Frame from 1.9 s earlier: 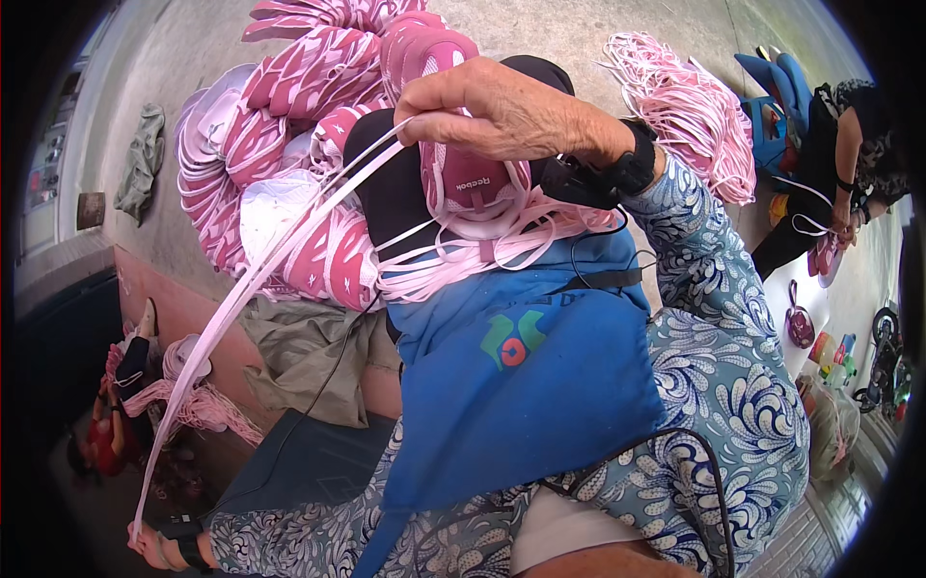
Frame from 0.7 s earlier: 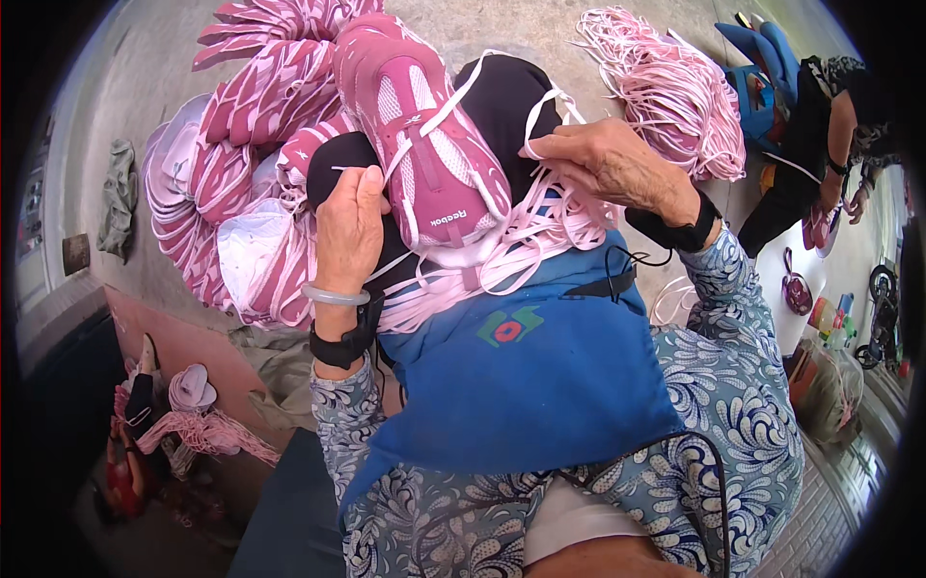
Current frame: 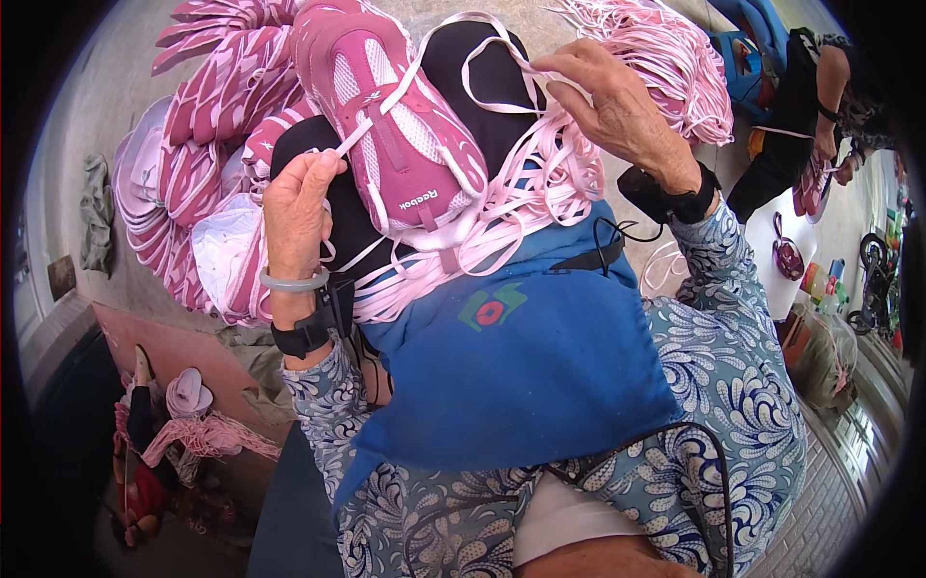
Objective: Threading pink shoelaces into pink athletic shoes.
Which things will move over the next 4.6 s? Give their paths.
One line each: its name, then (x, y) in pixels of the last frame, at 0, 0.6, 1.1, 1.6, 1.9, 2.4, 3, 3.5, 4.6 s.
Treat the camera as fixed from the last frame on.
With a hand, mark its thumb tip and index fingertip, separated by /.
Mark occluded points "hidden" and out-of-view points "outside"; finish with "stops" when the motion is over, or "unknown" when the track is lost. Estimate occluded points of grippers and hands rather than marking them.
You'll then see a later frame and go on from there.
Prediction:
pink shoelace: (427, 51) (403, 86) (393, 97) (392, 104) (396, 112) (388, 118) (381, 110) (381, 104) (384, 100)
left hand: (327, 148)/(342, 164) (327, 148)/(339, 161) (333, 146)/(344, 159) (331, 148)/(344, 162) (334, 157)/(344, 172) (318, 143)/(327, 153) (271, 170)/(264, 144) (325, 153)/(333, 148) (349, 108)/(343, 115)
right hand: (552, 92)/(539, 71) (485, 155)/(463, 137) (487, 94)/(470, 60) (440, 89)/(442, 83) (454, 67)/(430, 61) (438, 87)/(439, 70) (484, 75)/(467, 61) (474, 82)/(474, 72) (423, 87)/(441, 83)

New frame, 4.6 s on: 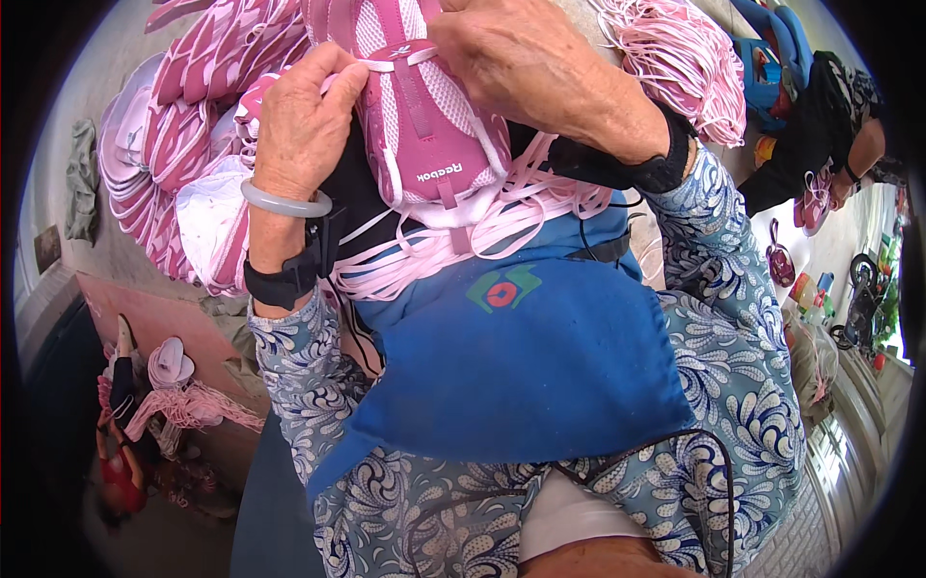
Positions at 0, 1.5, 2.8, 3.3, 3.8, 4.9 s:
pink Reebok shoe upper: (415, 94) (395, 49) (402, 66) (384, 53) (393, 43) (413, 81)
pink shoelace: (405, 59) (400, 38) (401, 44) (368, 59) (391, 63) (568, 204)
left hand: (363, 66)/(354, 73) (409, 54)/(386, 68) (387, 101)/(349, 64) (361, 78)/(349, 50) (355, 83)/(356, 66) (667, 365)/(673, 352)
right hand: (453, 49)/(473, 48) (452, 60)/(438, 37) (387, 244)/(383, 220) (388, 78)/(411, 68) (378, 96)/(387, 80) (495, 112)/(458, 140)

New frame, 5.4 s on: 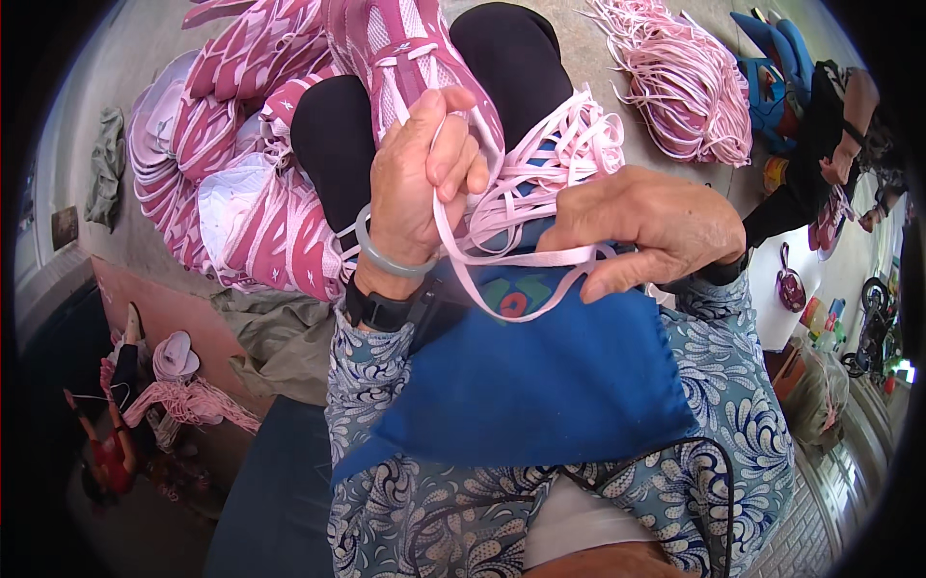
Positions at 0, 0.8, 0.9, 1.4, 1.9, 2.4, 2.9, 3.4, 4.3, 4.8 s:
pink Reebok shoe upper: (420, 75) (417, 78) (415, 78) (421, 78) (421, 78) (405, 76) (423, 106) stops
pink shoelace: (485, 260) (440, 114) (441, 115) (453, 134) (448, 172) (414, 127) (275, 134) (217, 335) (326, 324) (312, 149)
left hand: (412, 89)/(471, 99) (383, 65)/(371, 59) (377, 62)/(367, 57) (351, 69)/(351, 68) (399, 108)/(447, 119) (448, 151)/(461, 188) (127, 206)/(151, 272) (85, 439)/(108, 444) outside (160, 429)/(172, 424)
right hand: (591, 290)/(563, 272) (460, 140)/(444, 165) (459, 142)/(440, 166) (466, 175)/(460, 204) (483, 260)/(487, 243) (456, 111)/(441, 67) (511, 82)/(475, 91) (470, 110)/(434, 151) (339, 132)/(294, 191) (571, 35)/(569, 54)

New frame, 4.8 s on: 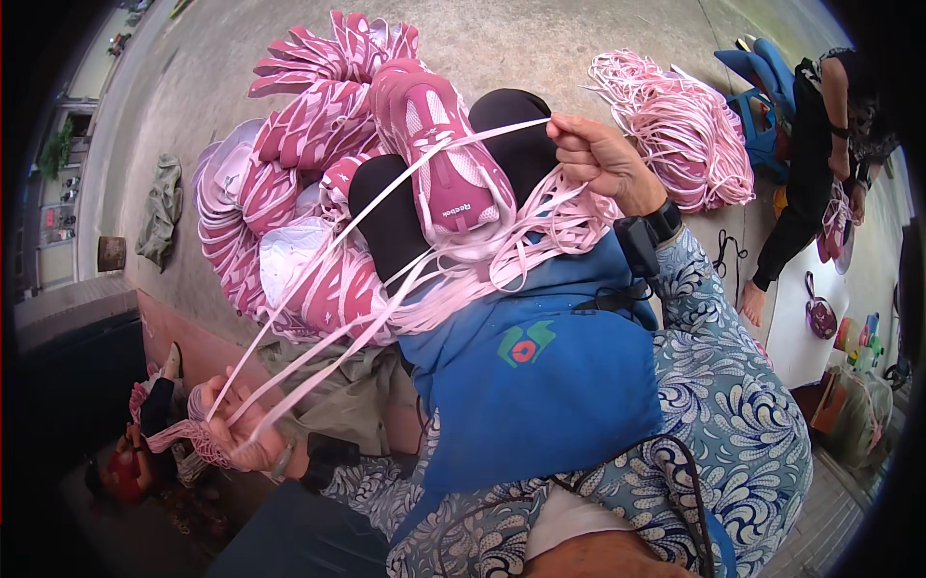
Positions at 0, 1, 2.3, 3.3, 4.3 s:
pink Reebok shoe upper: (446, 156) (446, 156) (446, 156) (446, 156) (437, 190)
pink shoelace: (369, 210) (446, 159) (426, 165) (440, 156) (440, 150)
left hand: (204, 421)/(218, 418) (369, 208)/(373, 186) (335, 223)/(342, 200) (392, 188)/(396, 185) (399, 163)/(391, 161)
right hand: (554, 114)/(554, 130) (494, 149)/(486, 136) (535, 197)/(528, 182) (560, 157)/(545, 146) (542, 212)/(535, 203)

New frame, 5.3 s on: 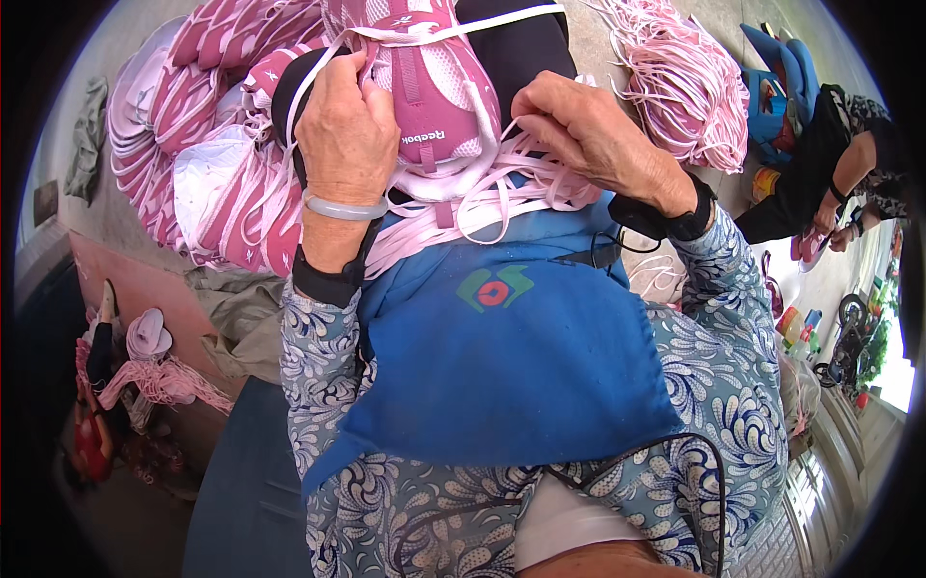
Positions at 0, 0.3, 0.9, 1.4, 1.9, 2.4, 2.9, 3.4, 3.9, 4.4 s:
pink Reebok shoe upper: (420, 84) (416, 68) (418, 66) (431, 56) (439, 60) (419, 77) stops
pink shoelace: (420, 35) (411, 38) (412, 37) (407, 27) (415, 23) (605, 81) (452, 178) (456, 137) (388, 123) (404, 95)
left hand: (369, 82)/(359, 53) (362, 78)/(366, 51) (396, 58)/(394, 48) (446, 55)/(437, 43) (456, 41)/(437, 43) (444, 44)/(521, 79) (486, 204)/(503, 231) (372, 116)/(404, 114) (375, 158)/(431, 190) (301, 250)/(349, 291)
right hand: (525, 128)/(518, 113) (478, 28)/(479, 19) (452, 32)/(461, 38) (459, 80)/(472, 46) (465, 53)/(475, 29) (830, 247)/(790, 238) (593, 128)/(547, 143) (457, 196)/(454, 190) (553, 237)/(552, 212) (514, 59)/(501, 94)

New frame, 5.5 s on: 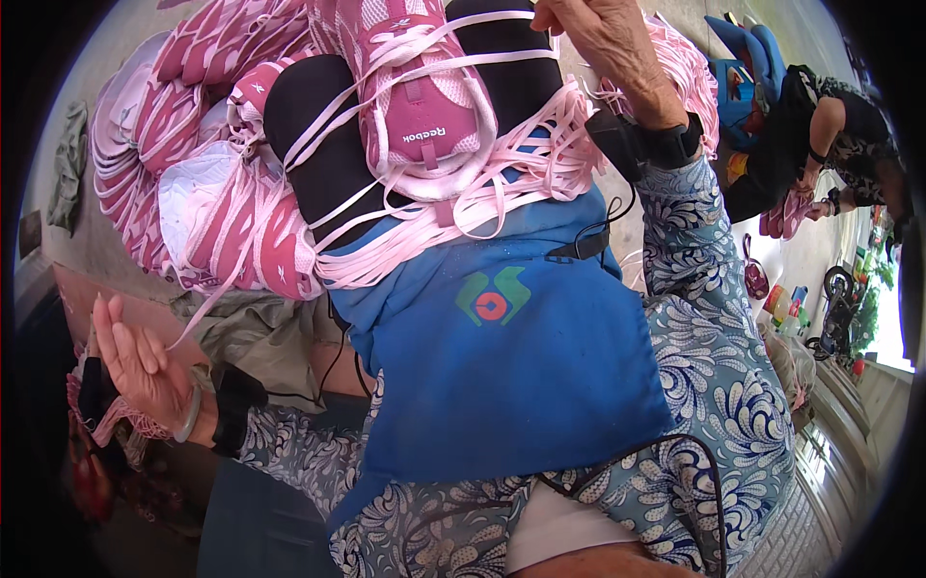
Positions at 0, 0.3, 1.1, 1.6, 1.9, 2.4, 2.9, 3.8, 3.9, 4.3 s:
pink shoelace: (420, 65) (398, 76) (405, 76) (353, 100) (416, 83) (428, 75) (405, 60) (400, 55) stops
left hand: (117, 332)/(107, 298) (325, 93)/(329, 74) (289, 117)/(293, 105) (330, 131)/(340, 123) (344, 101)/(347, 92) (349, 75)/(355, 79) (356, 69)/(357, 78) (350, 94)/(349, 69) (345, 92)/(341, 74) (352, 88)/(363, 68)
right hand: outside (456, 59)/(451, 43) (510, 47)/(494, 23) (409, 133)/(391, 111) (536, 72)/(525, 60) (534, 63)/(523, 46) (461, 66)/(461, 53) (459, 39)/(472, 43) (455, 50)/(468, 51) (456, 52)/(470, 50)

